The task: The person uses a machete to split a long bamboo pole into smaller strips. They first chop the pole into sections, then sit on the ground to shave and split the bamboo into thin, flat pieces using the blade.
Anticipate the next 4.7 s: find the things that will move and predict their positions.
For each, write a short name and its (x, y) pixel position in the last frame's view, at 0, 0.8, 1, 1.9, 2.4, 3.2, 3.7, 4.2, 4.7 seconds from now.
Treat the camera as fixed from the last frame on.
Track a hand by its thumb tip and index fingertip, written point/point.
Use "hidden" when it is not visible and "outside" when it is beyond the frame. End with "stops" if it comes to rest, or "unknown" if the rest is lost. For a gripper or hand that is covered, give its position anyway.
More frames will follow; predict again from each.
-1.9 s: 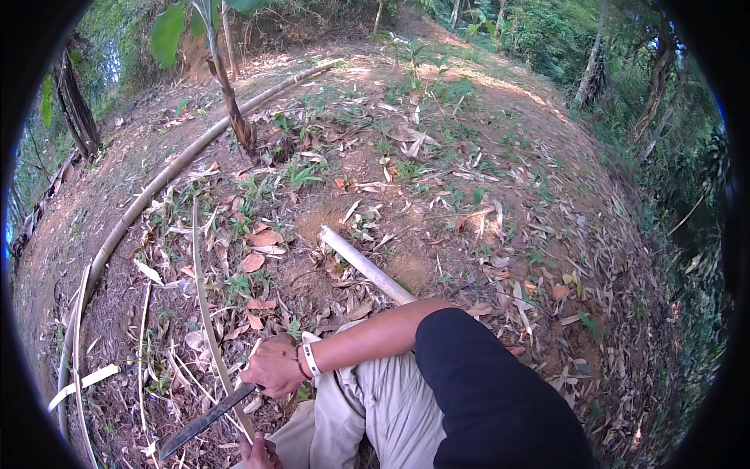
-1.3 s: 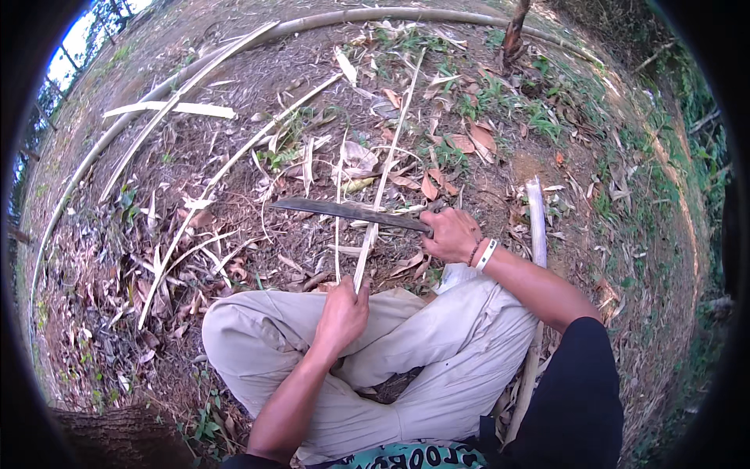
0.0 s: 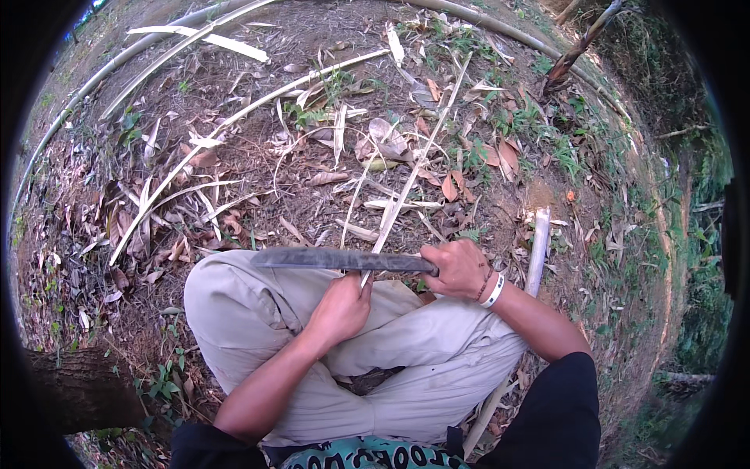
machete with wooden handle: (357, 260) (369, 228) (343, 266) (359, 220) (451, 155) (370, 233) (425, 161) (437, 142) (454, 119)
long flat bamboo slat: (416, 170) (413, 177) (416, 177) (412, 180) (430, 189) (418, 175) (416, 175) (421, 167) (425, 163)
left hand: (371, 276)/(362, 278) (382, 271)/(373, 279) (378, 272)/(371, 276) (372, 276)/(365, 282) (373, 288)/(365, 291) (364, 287)/(355, 294) stops
right hand: (433, 262)/(438, 250) (430, 253)/(439, 245) (421, 261)/(429, 253) (434, 233)/(441, 227) (477, 197)/(482, 194) (436, 249)/(442, 240) (466, 195)/(471, 190) (481, 172)/(485, 168) (489, 153)/(494, 154)

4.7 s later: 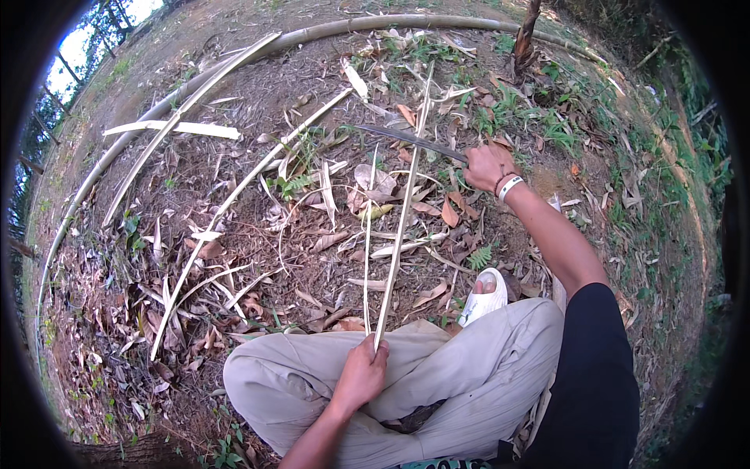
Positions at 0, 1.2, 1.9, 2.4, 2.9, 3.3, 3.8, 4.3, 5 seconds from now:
machete with wooden handle: (424, 143) (363, 256) (374, 382) (388, 314) (498, 132) (590, 55) outside (345, 80) (302, 232)
long flat bamboo slat: (405, 205) (373, 263) (406, 284) (400, 270) (437, 208) (510, 122) (292, 39) (257, 170) (269, 256)
left hand: (385, 340)/(379, 353) (314, 456)/(302, 455) (382, 432)/(361, 440) (375, 419)/(358, 426) (387, 438)/(366, 433) (433, 387)/(408, 381) unknown
right hand: (469, 165)/(475, 164) (438, 279)/(441, 264) (458, 372)/(465, 355) (462, 306)/(465, 294) (497, 165)/(472, 176) (542, 102)/(537, 96) (450, 150)/(445, 119) (411, 150)/(426, 141) (360, 273)/(378, 276)

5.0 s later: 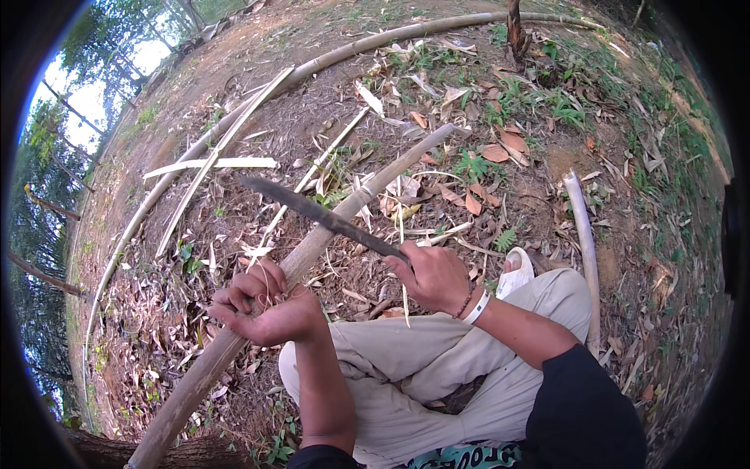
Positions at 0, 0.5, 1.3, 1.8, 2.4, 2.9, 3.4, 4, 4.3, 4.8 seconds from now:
machete with wooden handle: (343, 227) (367, 215) (401, 191) (453, 190) (525, 186) (617, 195) (601, 185) (572, 182) (566, 179) (530, 158)
long flat bamboo slat: (316, 240) (340, 238) (350, 238) (325, 228) (405, 210) (557, 145) (540, 144) (452, 161) (444, 161) (362, 129)
left hand: (207, 313)/(243, 307) (242, 337)/(264, 325) (223, 322)/(272, 310) (213, 303)/(241, 299) (304, 247)/(315, 227) (183, 236)/(227, 200) (367, 189)/(350, 131) (323, 239)/(287, 211) (260, 259)/(268, 241) (67, 262)/(65, 208)
right hand: (394, 256)/(412, 260) (423, 249)/(439, 256) (425, 232)/(439, 244) (453, 198)/(450, 225) (512, 159)/(504, 167) (606, 159)/(595, 155) (609, 156)/(594, 152) (597, 156)/(587, 153) (590, 153)/(582, 158) (523, 146)/(513, 146)

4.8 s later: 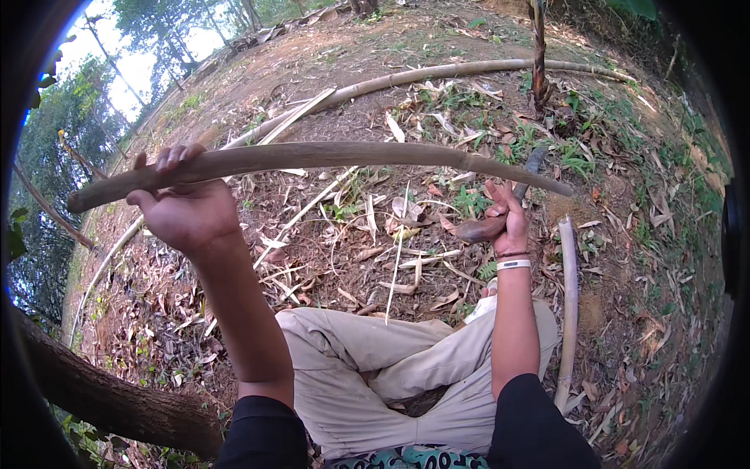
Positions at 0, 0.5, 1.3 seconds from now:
machete with wooden handle: (516, 196) (490, 217) (579, 293)
long flat bamboo slat: (363, 154) (344, 212) (328, 266)
right hand: (509, 184)/(502, 184) (482, 203)/(480, 206) (565, 326)/(582, 323)

